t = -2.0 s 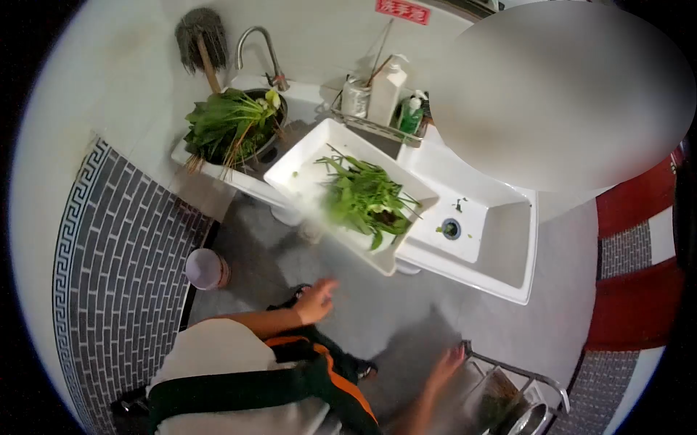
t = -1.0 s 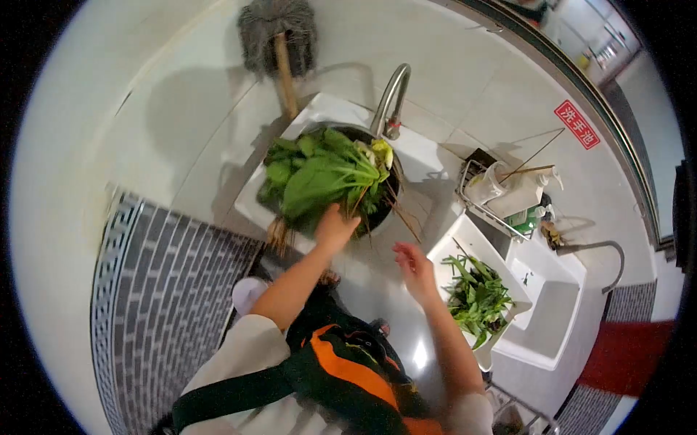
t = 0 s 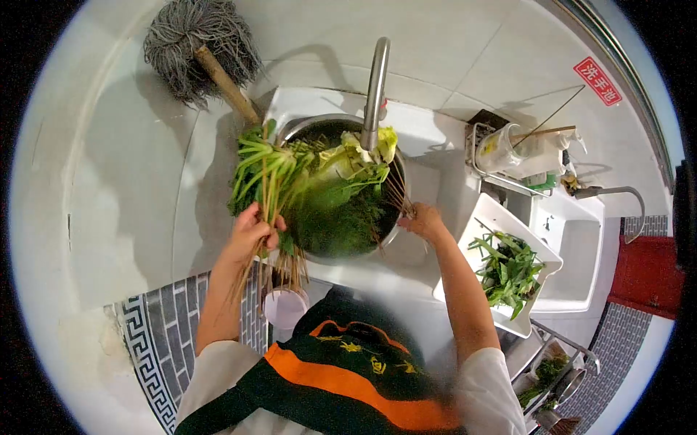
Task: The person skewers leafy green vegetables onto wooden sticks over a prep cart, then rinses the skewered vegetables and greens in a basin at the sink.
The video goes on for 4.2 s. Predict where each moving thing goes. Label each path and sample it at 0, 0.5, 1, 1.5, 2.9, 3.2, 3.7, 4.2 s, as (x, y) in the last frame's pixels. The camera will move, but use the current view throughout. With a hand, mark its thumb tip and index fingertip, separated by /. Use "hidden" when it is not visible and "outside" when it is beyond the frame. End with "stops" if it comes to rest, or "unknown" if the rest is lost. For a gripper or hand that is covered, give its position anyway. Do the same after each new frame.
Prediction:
bunch of skewered broad-leaf greens: (267, 179) (217, 151) (202, 144) (181, 152) (196, 160) (199, 157) (190, 168) (176, 179)
large bunch of skewered frilly greens: (296, 234) (296, 234) (296, 207) (317, 187) (367, 180) (319, 193) (305, 205) (320, 191)
left hand: (271, 227)/(276, 208) (216, 220)/(222, 194) (201, 214)/(209, 184) (187, 217)/(191, 188) (213, 222)/(215, 202) (216, 216)/(217, 199) (208, 218)/(205, 206) (191, 227)/(188, 215)
right hand: (396, 223)/(406, 209) (409, 214)/(415, 198) (282, 242)/(300, 237) (306, 224)/(323, 215) (383, 226)/(383, 212) (341, 257)/(350, 236) (341, 266)/(346, 243) (348, 259)/(354, 234)

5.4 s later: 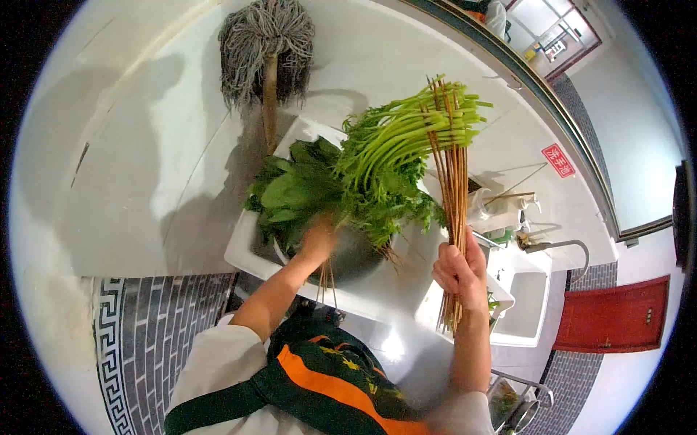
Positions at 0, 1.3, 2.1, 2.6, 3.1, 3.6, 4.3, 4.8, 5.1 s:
bunch of skewered broad-leaf greens: (303, 196) hidden hidden hidden hidden hidden (349, 211) stops
large bunch of skewered frilly greens: (419, 152) (333, 176) (325, 167) (322, 166) (321, 166) (306, 170) (301, 179) (284, 143) (291, 142)
small bunch of skewered thin-stemmed greens: hidden hidden (366, 161) (363, 162) (369, 167) (373, 179) (441, 204) (508, 220) (484, 221)
left hand: (337, 236)/(327, 217) (319, 191)/(321, 188) (327, 196)/(320, 177) (326, 201)/(318, 180) (326, 198)/(322, 179) (301, 190)/(301, 189) (280, 187)/(284, 187) (244, 156)/(258, 154) (238, 152)/(255, 143)
right hand: (453, 245)/(450, 220) (352, 235)/(362, 210) (343, 174)/(341, 183) (330, 178)/(333, 181) (338, 176)/(341, 182) (356, 179)/(348, 185) (460, 235)/(446, 247) (524, 244)/(506, 249) (475, 245)/(470, 243)

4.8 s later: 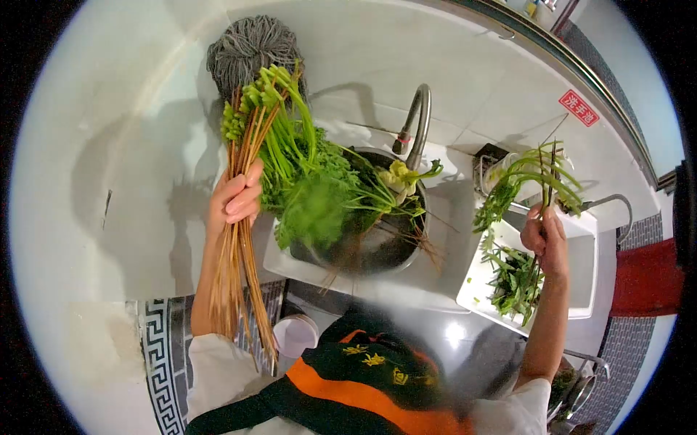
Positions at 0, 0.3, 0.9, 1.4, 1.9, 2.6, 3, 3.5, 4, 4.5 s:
large bunch of skewered frilly greens: (272, 152) (275, 150) (288, 144) (292, 141) (296, 140) (290, 144) (283, 146) (262, 164) (235, 188) (230, 153)
small bunch of skewered thin-stemmed greens: (530, 183) (505, 188) (372, 124) (351, 114) (355, 115) (355, 113) (354, 114) (381, 115) (420, 84) (356, 91)
left hand: (237, 173)/(251, 168) (229, 172)/(244, 160) (276, 168)/(287, 170) (287, 169)/(297, 150) (298, 178)/(301, 149) (305, 169)/(303, 143) (294, 169)/(293, 142) (271, 165)/(269, 141) (211, 181)/(220, 155) (254, 166)/(256, 143)
right hand: (552, 208)/(534, 216) (499, 217)/(494, 215) (342, 150)/(339, 150) (310, 137)/(310, 146) (322, 133)/(323, 139) (318, 140)/(327, 144) (315, 141)/(330, 147) (356, 121)/(364, 127) (432, 77)/(431, 84) (389, 97)/(388, 114)

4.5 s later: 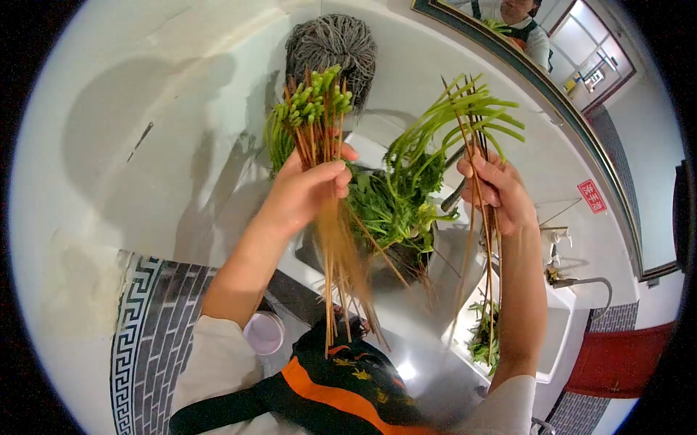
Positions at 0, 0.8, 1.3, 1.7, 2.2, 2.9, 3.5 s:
large bunch of skewered frilly greens: (316, 141) (308, 171) (343, 181) (353, 187) (395, 190) (393, 188) (403, 150)
small bunch of skewered thin-stemmed greens: (452, 136) (548, 229) (521, 329) (489, 323) stops
left hand: (340, 164)/(343, 142) (292, 159)/(299, 137) (327, 163)/(333, 144) (334, 165)/(342, 148) (382, 195)/(384, 166) (378, 218)/(383, 221) (331, 165)/(325, 194)
right hand: (480, 153)/(470, 165) (570, 258)/(553, 256) (514, 339)/(516, 335) (459, 336)/(470, 329) (421, 295)/(398, 270) (332, 288)/(347, 270) (322, 292)/(278, 305)

